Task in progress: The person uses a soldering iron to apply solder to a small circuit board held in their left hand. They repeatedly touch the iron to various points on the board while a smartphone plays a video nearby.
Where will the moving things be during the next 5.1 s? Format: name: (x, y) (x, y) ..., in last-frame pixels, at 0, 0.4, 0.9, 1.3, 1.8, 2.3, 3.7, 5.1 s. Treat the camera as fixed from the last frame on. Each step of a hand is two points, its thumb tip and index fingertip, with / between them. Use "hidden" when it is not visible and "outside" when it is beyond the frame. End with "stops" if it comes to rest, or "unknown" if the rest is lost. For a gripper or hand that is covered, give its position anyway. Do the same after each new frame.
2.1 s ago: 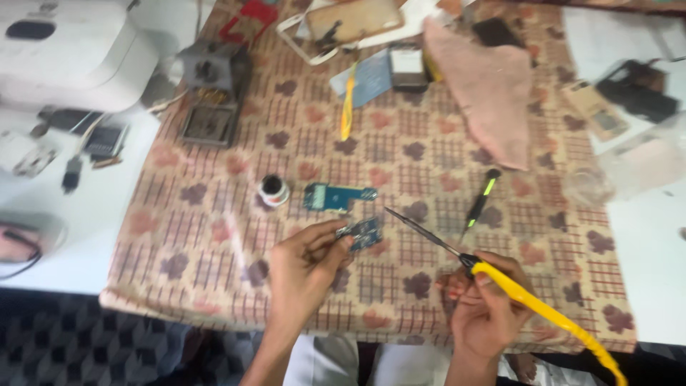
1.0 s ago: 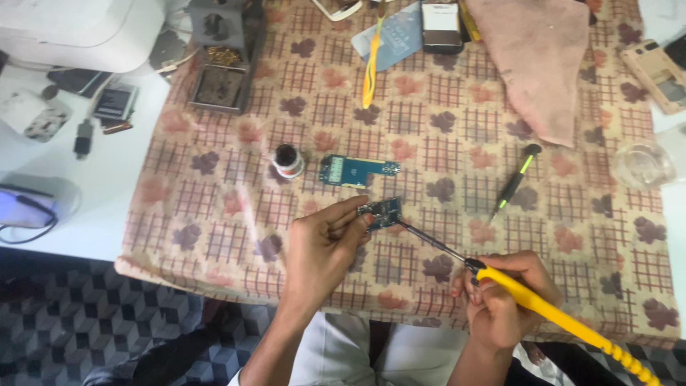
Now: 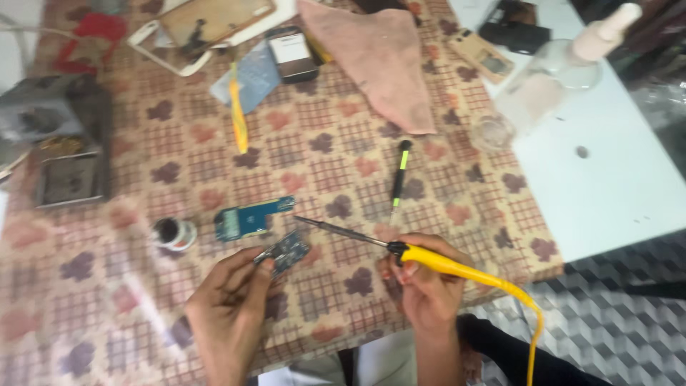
yellow soldering iron: (408, 253) (393, 263) (384, 263) (383, 263) (381, 272) (382, 269) (385, 276) (390, 279)
left hand: (266, 267)/(259, 250) (258, 258)/(256, 238) (260, 256)/(256, 236) (262, 258)/(260, 238) (263, 260)/(259, 239) (262, 260)/(258, 239) (264, 268)/(263, 245) (269, 263)/(269, 242)
right hand: (416, 272)/(408, 241) (402, 260)/(394, 253) (395, 264)/(386, 259) (392, 262)/(387, 261) (389, 266)/(385, 262) (389, 267)/(386, 264) (393, 276)/(386, 272) (402, 277)/(392, 273)

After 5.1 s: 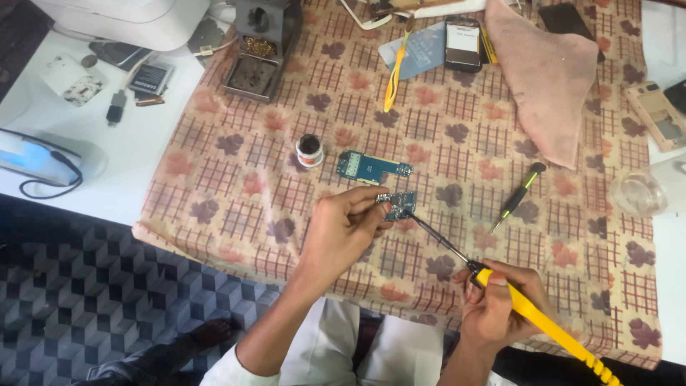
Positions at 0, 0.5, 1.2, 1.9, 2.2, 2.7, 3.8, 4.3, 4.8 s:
yellow soldering iron: (485, 276) (482, 275) (482, 270) (492, 261) (494, 264) (493, 269) (493, 278) (489, 277) (507, 285)
left hand: (383, 208)/(388, 191) (386, 202)/(389, 187) (387, 206)/(391, 187) (383, 205)/(388, 185) (384, 206)/(388, 187) (387, 206)/(388, 184) (385, 211)/(392, 197) (374, 218)/(390, 205) (385, 209)/(385, 181)
right hand: (499, 278)/(489, 271) (500, 277)/(490, 272) (496, 265)/(490, 265) (509, 260)/(497, 263) (509, 263)/(496, 270) (506, 271)/(496, 269) (503, 277)/(494, 269) (506, 277)/(496, 265) (528, 281)/(507, 281)

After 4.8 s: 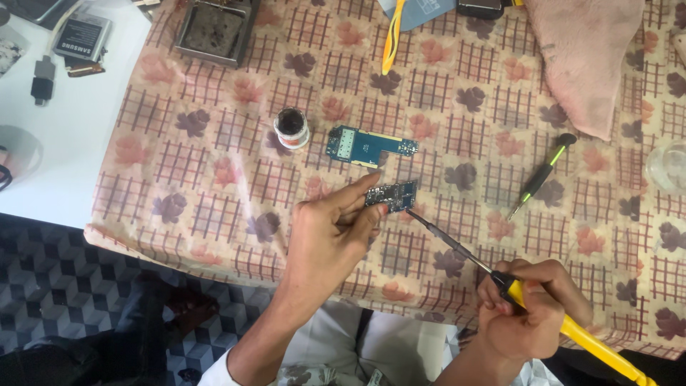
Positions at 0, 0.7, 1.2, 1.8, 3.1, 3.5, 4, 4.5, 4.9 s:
yellow soldering iron: (513, 288) (510, 270) (534, 254) (520, 257) (499, 258) (518, 262) (500, 258) (497, 259) (483, 259)
small dark blue circuit board: (391, 196) (392, 200) (389, 197) (409, 240) (418, 237) (381, 184) stops
left hand: (380, 209)/(378, 173) (377, 206)/(380, 174) (384, 214)/(382, 175) (400, 260)/(408, 242) (407, 245)/(413, 206) (367, 197)/(362, 178) (363, 193)/(364, 170) (367, 193)/(367, 177) (369, 192)/(370, 175)
right hand: (538, 286)/(513, 284) (524, 272)/(515, 262) (540, 262)/(535, 254) (533, 275)/(498, 228) (458, 257)/(474, 235) (585, 283)/(529, 253) (483, 261)/(504, 242) (512, 263)/(505, 256) (490, 263)/(494, 254)

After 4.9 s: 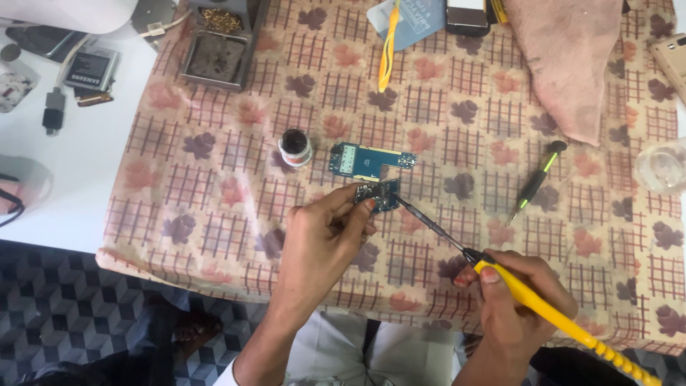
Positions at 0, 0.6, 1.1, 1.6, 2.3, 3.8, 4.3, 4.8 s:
yellow soldering iron: (482, 266) (469, 272) (467, 272) (460, 275) (467, 279) (464, 275) stops
left hand: (367, 206)/(367, 189) (365, 205)/(366, 188) (356, 206)/(358, 215) (358, 209)/(366, 203) (361, 206)/(367, 196) (362, 207)/(361, 189) (359, 206)/(366, 194) (357, 206)/(364, 194)
right hand: (489, 269)/(493, 260) (477, 275)/(483, 258) (473, 275)/(476, 264) (467, 282)/(468, 268) (475, 280)/(480, 266) (468, 288)/(474, 265) (470, 280)/(474, 265) (469, 279)/(472, 262)

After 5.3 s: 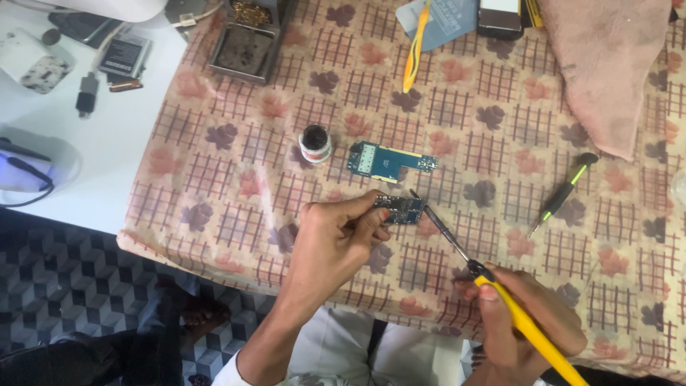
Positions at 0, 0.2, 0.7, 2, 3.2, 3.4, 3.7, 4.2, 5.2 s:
yellow soldering iron: (483, 279) (496, 288) (494, 284) (492, 289) (482, 285) (482, 285) (481, 284) (491, 289) (526, 304)
small dark blue circuit board: (399, 209) (393, 203) (372, 184) (383, 189) (383, 188) (382, 187) (381, 187) (380, 188) (403, 218)
left hand: (382, 212)/(388, 194) (378, 210)/(387, 200) (354, 198)/(360, 180) (363, 203)/(365, 180) (364, 203)/(366, 179) (364, 202)/(365, 180) (363, 202)/(365, 179) (363, 201)/(366, 180) (385, 226)/(391, 213)
right hand: (488, 295)/(492, 278) (503, 282)/(509, 262) (488, 307)/(490, 288) (500, 297)/(500, 277) (484, 302)/(494, 279) (482, 302)/(494, 277) (483, 297)/(498, 274) (500, 306)/(505, 291) (564, 325)/(552, 299)

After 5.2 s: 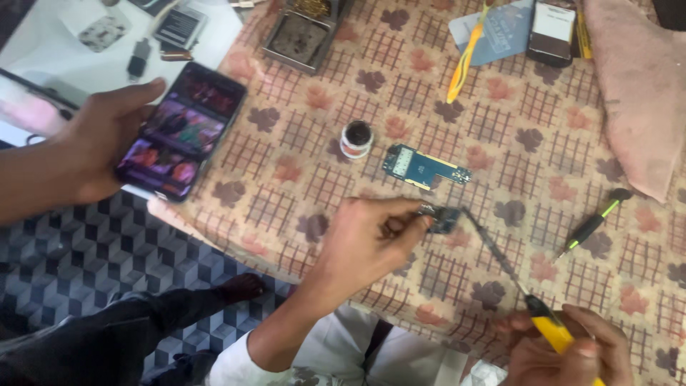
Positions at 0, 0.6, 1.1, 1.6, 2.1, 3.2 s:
yellow soldering iron: (544, 320) (597, 304) (618, 310) (606, 310) (590, 317) (561, 325)
small dark blue circuit board: (439, 218) (443, 239) (442, 236) (444, 234) (438, 224) (442, 222)
left hand: (421, 223)/(427, 211) (439, 246)/(429, 220) (437, 255)/(426, 227) (434, 249)/(435, 218) (424, 232)/(428, 209) (428, 233)/(430, 216)
right hand: (584, 344)/(571, 317) (600, 325)/(599, 309) (609, 308)/(595, 309) (595, 298)/(595, 302) (580, 302)/(592, 307) (575, 331)/(579, 328)

